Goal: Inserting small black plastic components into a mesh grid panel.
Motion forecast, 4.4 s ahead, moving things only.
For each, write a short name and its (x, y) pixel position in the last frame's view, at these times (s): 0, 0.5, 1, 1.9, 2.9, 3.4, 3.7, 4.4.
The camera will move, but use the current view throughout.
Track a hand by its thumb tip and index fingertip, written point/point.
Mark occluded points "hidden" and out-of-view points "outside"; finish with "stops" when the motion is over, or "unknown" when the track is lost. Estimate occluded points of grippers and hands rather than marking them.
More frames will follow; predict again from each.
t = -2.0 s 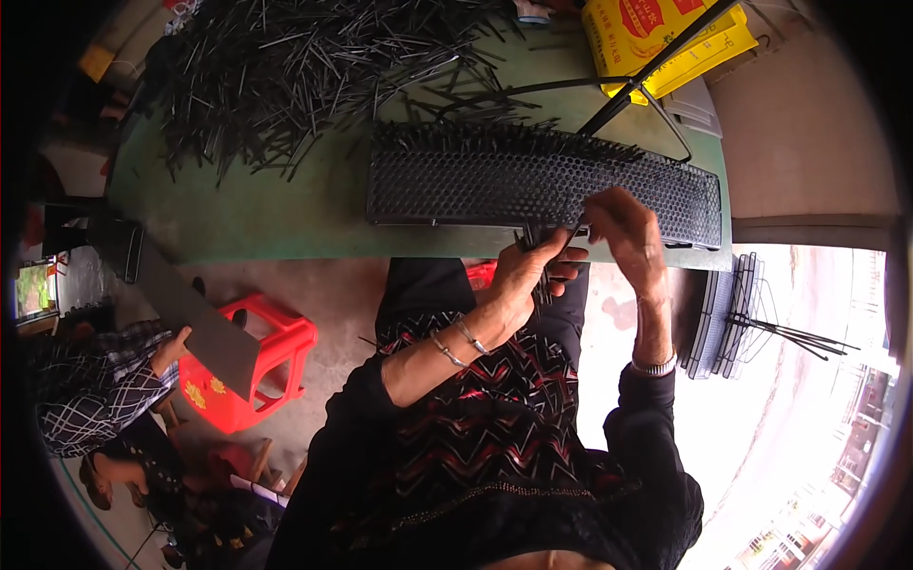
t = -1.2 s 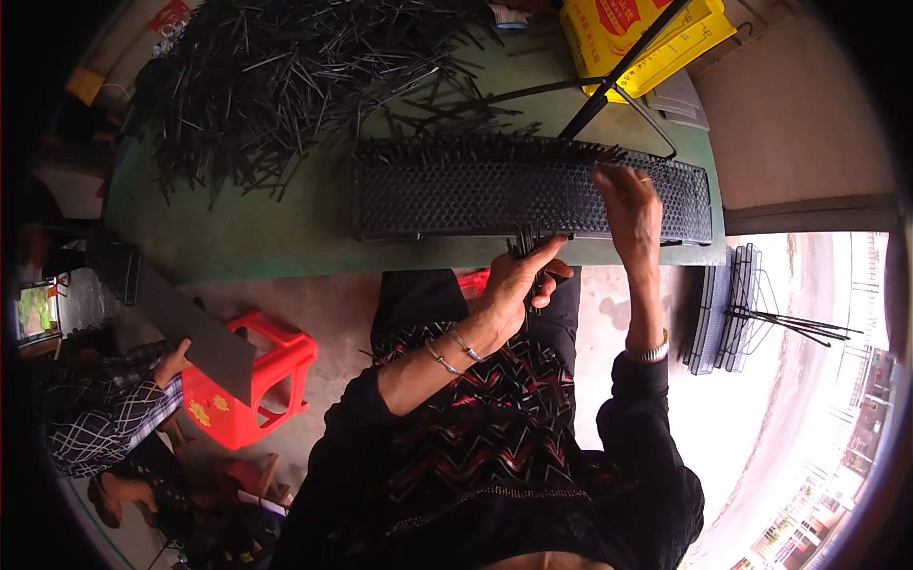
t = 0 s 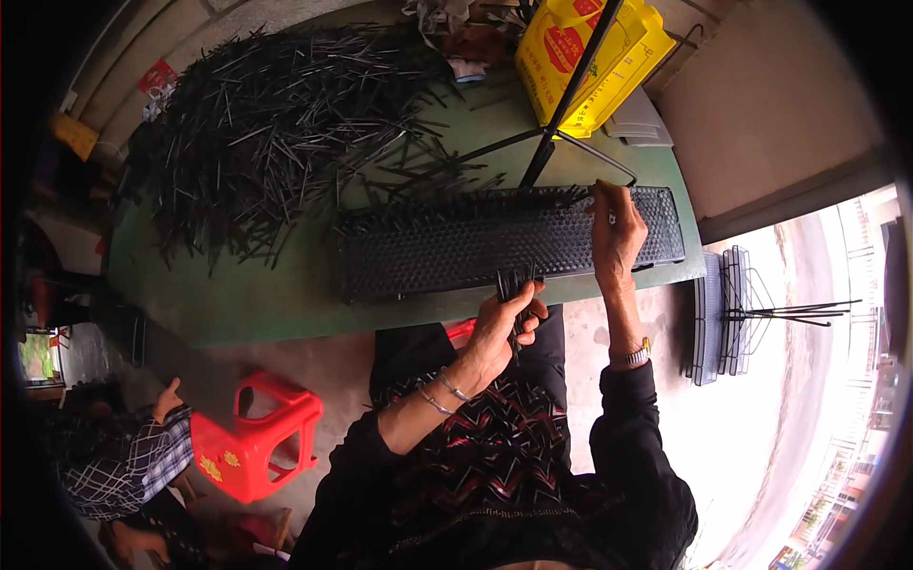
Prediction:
thin black plastic stick: hidden hidden (548, 271) (581, 199) hidden hidden hidden hidden
thin black plastic stick: hidden hidden hidden hidden (555, 265) (597, 199) (591, 194) (582, 193)
left hand: (530, 283)/(541, 290) (535, 280)/(543, 291) (535, 271)/(545, 282) (541, 279)/(553, 288) (549, 273)/(560, 284) (536, 274)/(550, 280) (535, 280)/(550, 285) (536, 279)/(546, 286)
right hand: (599, 192)/(600, 183) (584, 197)/(583, 185) (565, 246)/(564, 240) (603, 189)/(606, 183) (569, 235)/(570, 229) (621, 193)/(620, 186) (616, 183)/(614, 179) (595, 187)/(591, 178)

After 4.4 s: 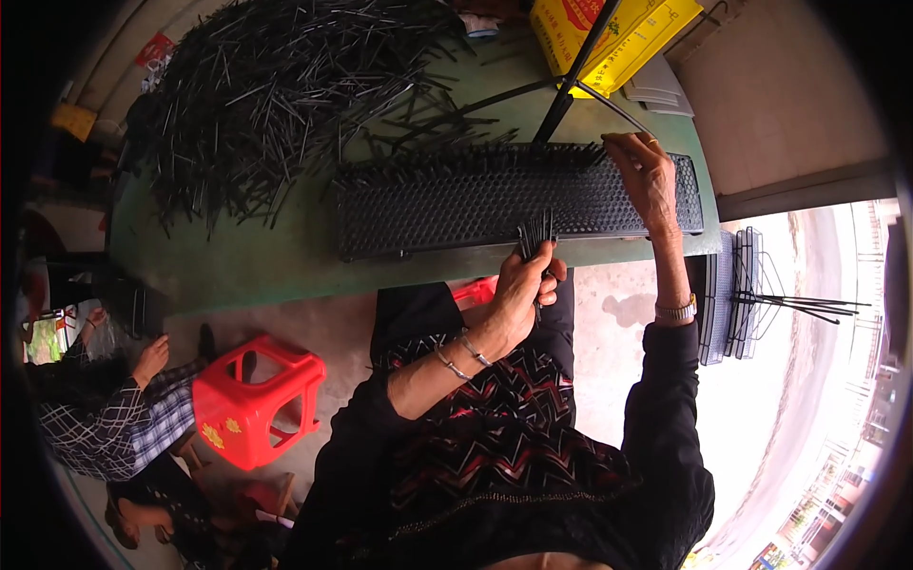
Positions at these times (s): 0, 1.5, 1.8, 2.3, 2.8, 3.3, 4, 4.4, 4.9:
bundle of thin black plastic sticks: (536, 242) (492, 244) (509, 249) (508, 247) (510, 249) (508, 246) (503, 250) (516, 251) (516, 254)
thin black plastic stick: hidden (538, 224) (535, 165) (520, 159) (519, 154) hidden hidden hidden hidden
thin black plastic stick: hidden hidden hidden hidden hidden hidden (540, 225) (554, 156) (548, 156)
left hand: (548, 241)/(558, 250) (510, 230)/(522, 245) (518, 241)/(535, 245) (518, 246)/(535, 248) (521, 242)/(537, 250) (520, 235)/(537, 243) (516, 231)/(534, 241) (530, 246)/(546, 248) (526, 244)/(545, 247)
right hand: (613, 148)/(609, 138) (560, 196)/(551, 197) (563, 144)/(559, 139) (538, 149)/(533, 139) (531, 148)/(528, 138) (537, 165)/(543, 145) (566, 194)/(557, 192) (576, 144)/(574, 135) (571, 141)/(571, 136)

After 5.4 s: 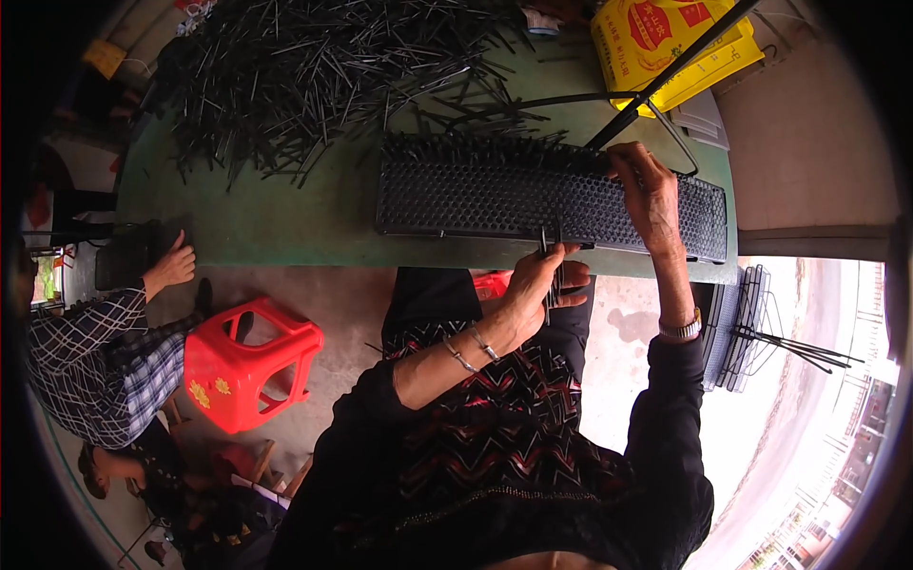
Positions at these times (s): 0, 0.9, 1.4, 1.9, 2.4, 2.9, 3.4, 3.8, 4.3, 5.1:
bundle of thin black plastic sticks: (549, 251) (551, 243) (554, 252) (550, 252) (556, 250) (561, 239) (557, 243) (553, 250) (553, 251) (571, 257)
thin black plastic stick: hidden hidden (582, 244) (622, 175) (613, 171) hidden hidden hidden hidden hidden
thin black plastic stick: hidden hidden hidden hidden hidden hidden (581, 255) (625, 198) (629, 174) hidden
left hand: (561, 243)/(578, 254) (567, 239)/(581, 248) (579, 245)/(595, 254) (568, 248)/(578, 254) (568, 246)/(579, 257) (570, 237)/(579, 254) (575, 245)/(580, 259) (565, 240)/(575, 252) (561, 240)/(577, 249) (587, 247)/(602, 255)
right hand: (618, 159)/(617, 151) (606, 166)/(602, 145) (590, 223)/(586, 224) (646, 167)/(647, 160) (631, 169)/(630, 161) (622, 172)/(625, 151) (598, 223)/(591, 214) (652, 192)/(649, 186) (646, 170)/(645, 160) (594, 220)/(593, 215)

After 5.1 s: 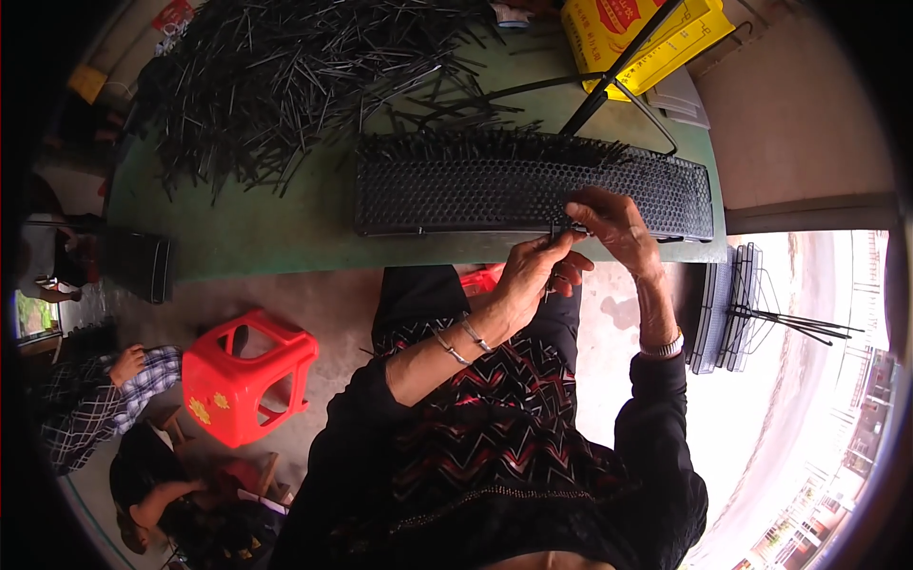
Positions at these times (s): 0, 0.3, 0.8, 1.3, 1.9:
thin black plastic stick: hidden (572, 242) (628, 161) (616, 157) hidden
left hand: (567, 232)/(584, 240) (572, 235)/(592, 250) (575, 246)/(589, 266) (574, 248)/(589, 268) (580, 249)/(594, 262)
right hand: (573, 205)/(573, 201) (577, 227)/(577, 232) (653, 155)/(651, 148) (629, 158)/(629, 150) (632, 163)/(634, 143)

